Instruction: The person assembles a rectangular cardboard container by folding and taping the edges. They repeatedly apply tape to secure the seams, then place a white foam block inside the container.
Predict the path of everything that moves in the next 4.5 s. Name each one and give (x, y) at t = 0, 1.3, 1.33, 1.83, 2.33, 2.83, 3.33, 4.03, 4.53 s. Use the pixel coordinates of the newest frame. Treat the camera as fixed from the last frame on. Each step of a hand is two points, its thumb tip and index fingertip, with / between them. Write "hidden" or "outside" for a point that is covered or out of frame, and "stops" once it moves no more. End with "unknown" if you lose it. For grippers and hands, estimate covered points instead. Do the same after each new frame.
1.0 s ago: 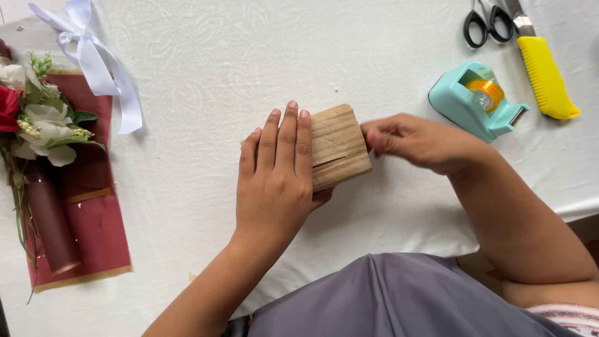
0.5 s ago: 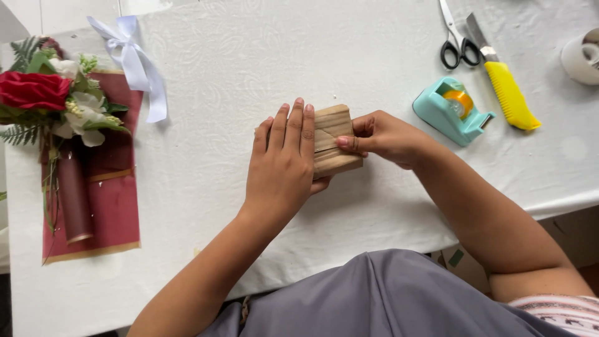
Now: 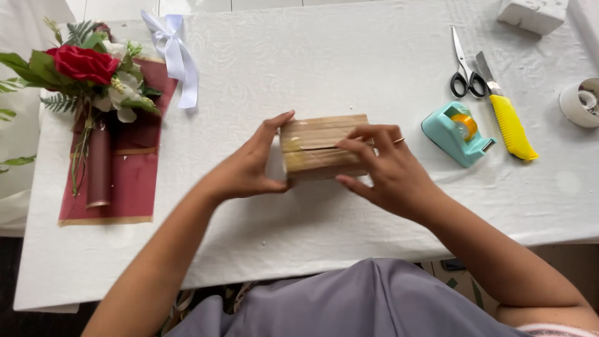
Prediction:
brown cardboard container with white foam inside: (324, 148) (335, 53) (334, 53) (329, 61) (324, 55) (320, 60) (319, 60) (321, 60) (324, 59)
small white tape roll: (587, 98) (587, 98) (587, 98) (587, 98) (587, 98) (592, 90) (530, 72) (520, 70) (520, 70)
left hand: (289, 190)/(292, 113) (341, 76)/(315, 16) (341, 77)/(314, 16) (339, 84)/(311, 24) (334, 83)/(325, 51) (331, 88)/(318, 50) (330, 89)/(318, 53) (332, 90)/(322, 55) (335, 89)/(324, 51)

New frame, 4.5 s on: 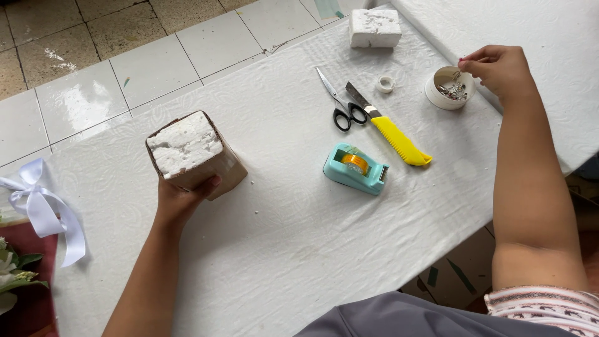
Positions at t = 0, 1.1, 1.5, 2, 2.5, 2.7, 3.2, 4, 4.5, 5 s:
brown cardboard container with white foam inside: (196, 156) (195, 157) (196, 155) (224, 190) (232, 194) stops
small metal pin: hidden (452, 79) (457, 76) (329, 142) (260, 170) (260, 171) (259, 170) (262, 170) (263, 165) (259, 171)
left hand: (218, 180)/(194, 146) (217, 180)/(196, 148) (217, 179)/(195, 147) (250, 212)/(221, 153) (269, 213)/(244, 165) (269, 213)/(245, 161) (267, 212)/(246, 161) (267, 212)/(248, 161) (268, 211)/(248, 161) (274, 205)/(247, 162)
right hand: (460, 66)/(463, 66) (447, 74)/(451, 73) (459, 58)/(463, 61) (337, 121)/(344, 105) (266, 158)/(263, 157) (265, 159)/(262, 158) (264, 159)/(261, 161) (264, 157)/(268, 166) (280, 165)/(273, 175) (273, 162)/(262, 178)

